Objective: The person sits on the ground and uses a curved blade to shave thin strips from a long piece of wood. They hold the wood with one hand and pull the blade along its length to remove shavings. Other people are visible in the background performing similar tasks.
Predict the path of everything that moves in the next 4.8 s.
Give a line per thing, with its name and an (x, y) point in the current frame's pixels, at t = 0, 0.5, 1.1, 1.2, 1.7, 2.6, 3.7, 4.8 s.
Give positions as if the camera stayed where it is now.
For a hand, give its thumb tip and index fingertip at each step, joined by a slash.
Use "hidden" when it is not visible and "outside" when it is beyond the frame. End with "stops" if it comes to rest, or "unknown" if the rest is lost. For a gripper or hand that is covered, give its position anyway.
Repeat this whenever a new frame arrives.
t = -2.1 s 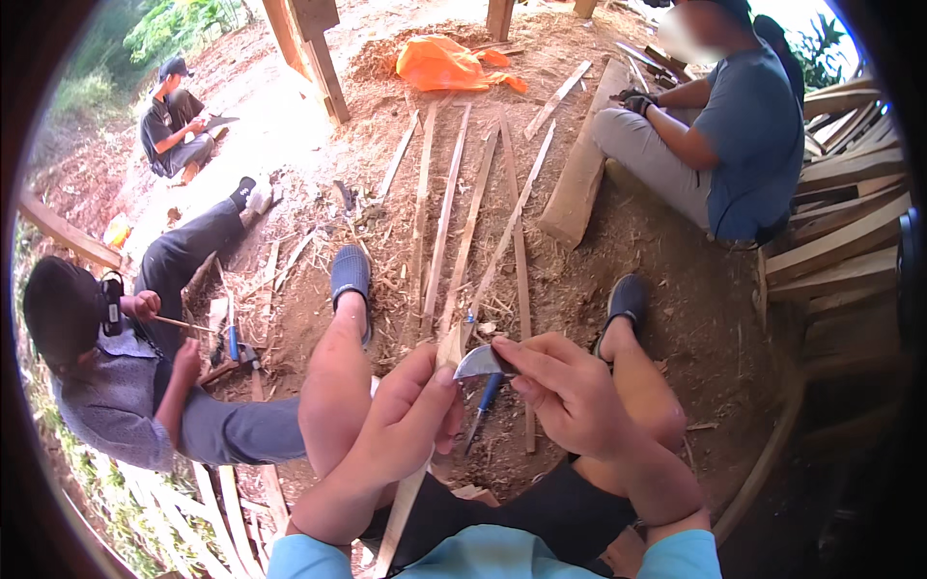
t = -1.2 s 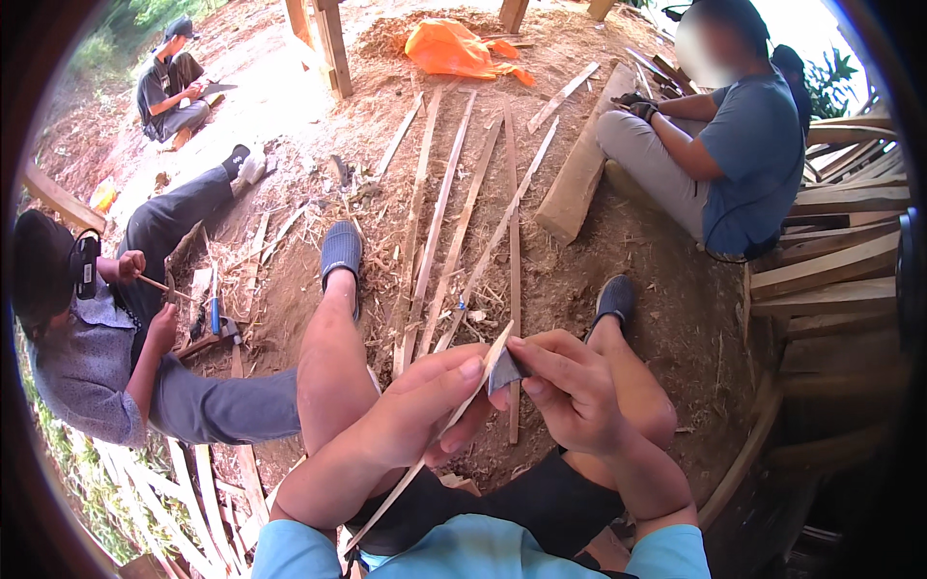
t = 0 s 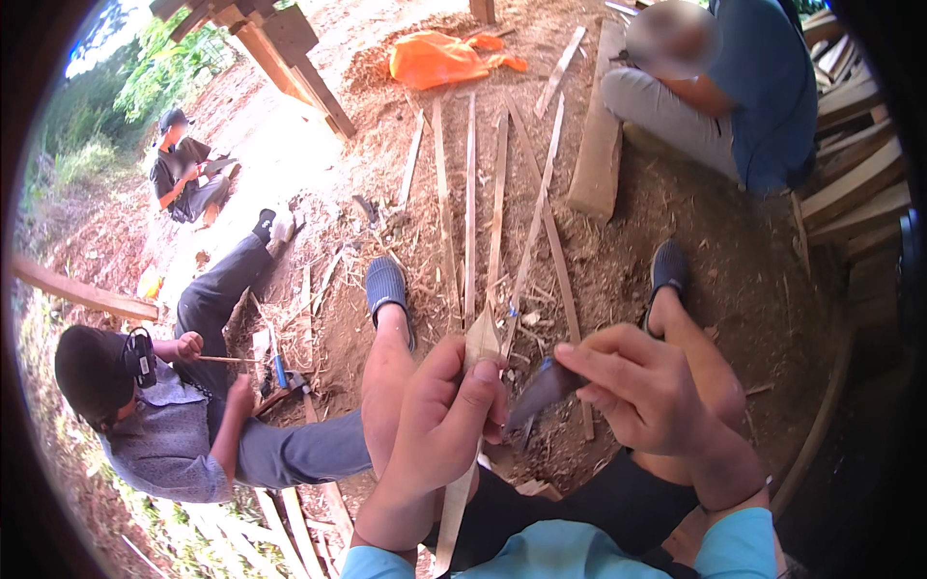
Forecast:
pointed thin wooden strip: (462, 475) (513, 466) (526, 484) (524, 484) (529, 465) (501, 468) (408, 492) (435, 485)
curved metal knife: (550, 385) (563, 357) (620, 338) (612, 345) (610, 317) (565, 354) (548, 371) (517, 381)
left hand: (485, 362)/(495, 365) (519, 358)/(537, 356) (565, 366)/(573, 372) (564, 369)/(571, 372) (561, 357)/(558, 324) (497, 359)/(530, 360) (393, 419)/(413, 407) (435, 403)/(441, 384)
right hand: (582, 393)/(566, 354) (612, 369)/(594, 334) (647, 353)/(645, 316) (637, 359)/(634, 323) (633, 337)/(633, 293) (599, 362)/(584, 328) (574, 384)/(567, 354) (549, 394)/(539, 362)

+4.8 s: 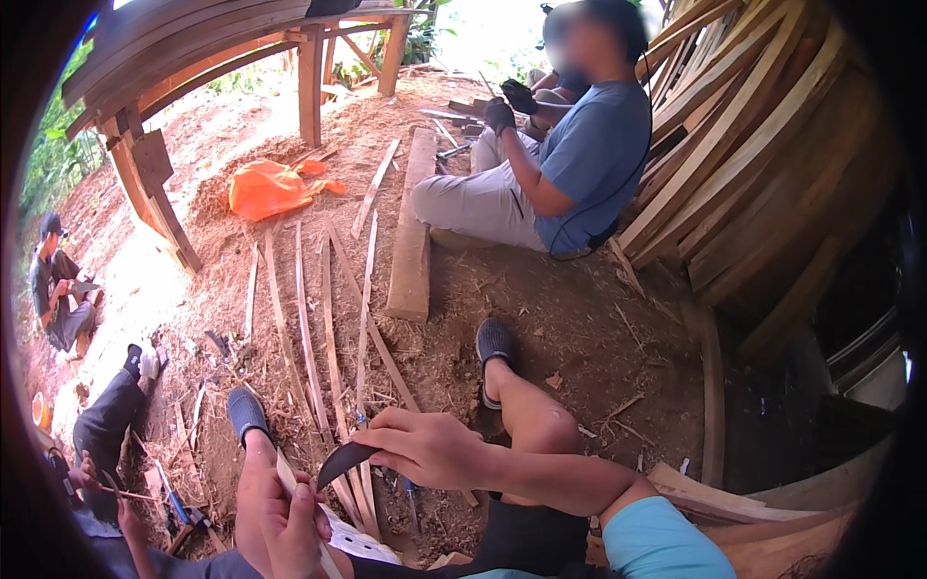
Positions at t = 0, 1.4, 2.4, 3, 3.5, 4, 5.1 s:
pointed thin wooden strip: (322, 550) (336, 557) (336, 539) (347, 543) (353, 538) (352, 534) (348, 530)
curved metal knife: (349, 456) (368, 425) (358, 416) (346, 458) (349, 453) (360, 446) (348, 452)
left hand: (296, 484)/(297, 470) (340, 470)/(330, 464) (302, 465)/(313, 459) (309, 464)/(332, 464) (318, 467)/(340, 465) (333, 467)/(346, 465) (312, 458)/(325, 461)
right hand: (378, 461)/(361, 438) (399, 433)/(384, 408) (403, 434)/(381, 403) (399, 462)/(355, 445) (404, 456)/(359, 440) (405, 445)/(375, 427) (392, 453)/(358, 437)

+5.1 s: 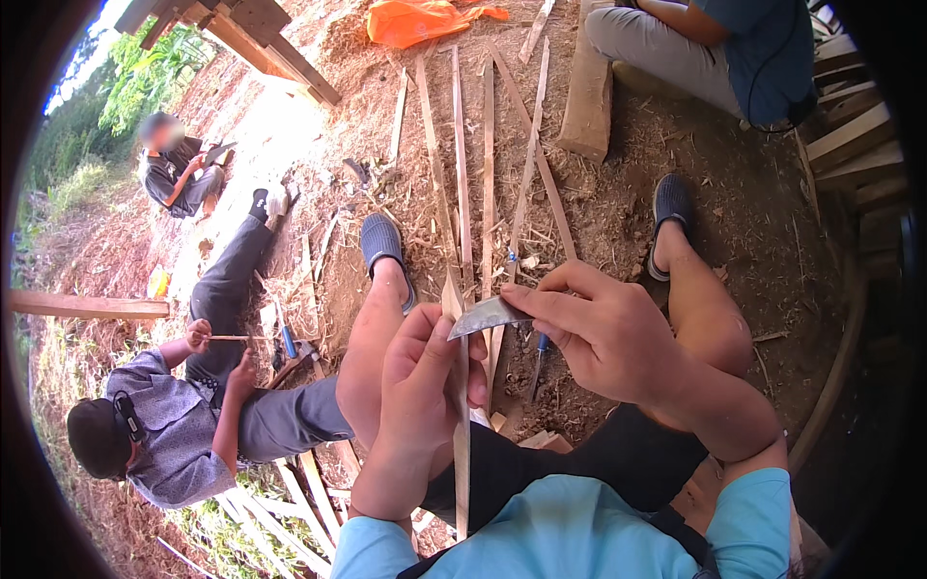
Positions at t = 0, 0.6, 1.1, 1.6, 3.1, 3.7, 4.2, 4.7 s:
pointed thin wooden strip: (462, 420) (453, 423) (442, 423) (474, 493) (468, 418) (466, 421) (455, 426) (445, 440)
curved metal knife: (494, 311) (566, 227) (504, 308) (550, 219) (507, 322) (518, 321) (495, 317) (494, 288)
left hand: (442, 315)/(459, 318) (447, 308)/(457, 317) (427, 325)/(436, 334) (547, 384)/(543, 387) (463, 320)/(476, 305) (476, 331)/(476, 302) (466, 331)/(460, 310) (452, 322)/(447, 316)
right hand: (552, 323)/(514, 293) (600, 257)/(579, 214) (552, 316)/(518, 282) (589, 240)/(570, 194) (554, 336)/(520, 290) (557, 333)/(534, 275) (549, 332)/(503, 302) (540, 303)/(511, 270)

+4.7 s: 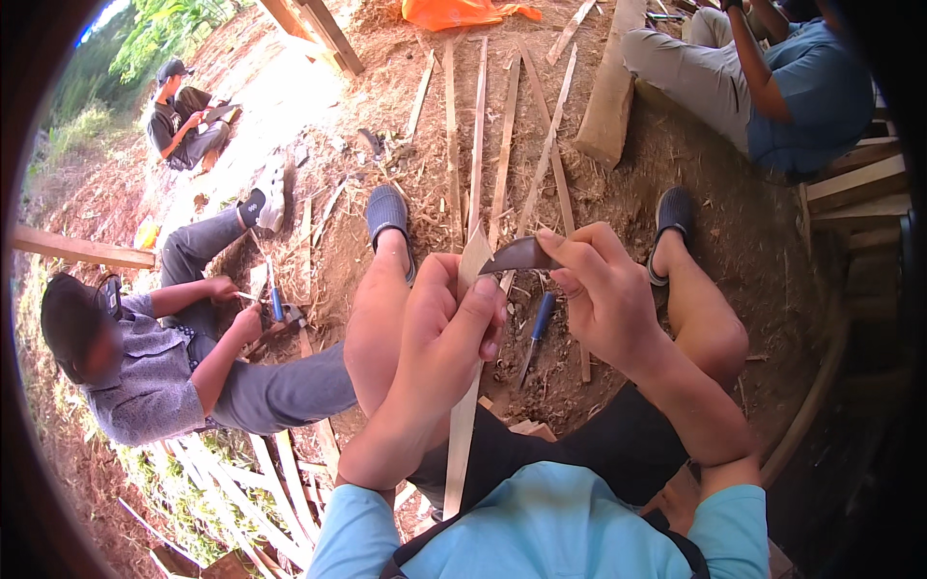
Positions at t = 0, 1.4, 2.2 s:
pointed thin wooden strip: (466, 398) (446, 428) (465, 385)
curved metal knife: (524, 255) (569, 266) (525, 269)
left hand: (489, 276)/(481, 272) (515, 285)/(501, 265) (463, 269)/(477, 277)
right hand: (564, 275)/(544, 239) (594, 285)/(578, 252) (571, 297)/(540, 266)

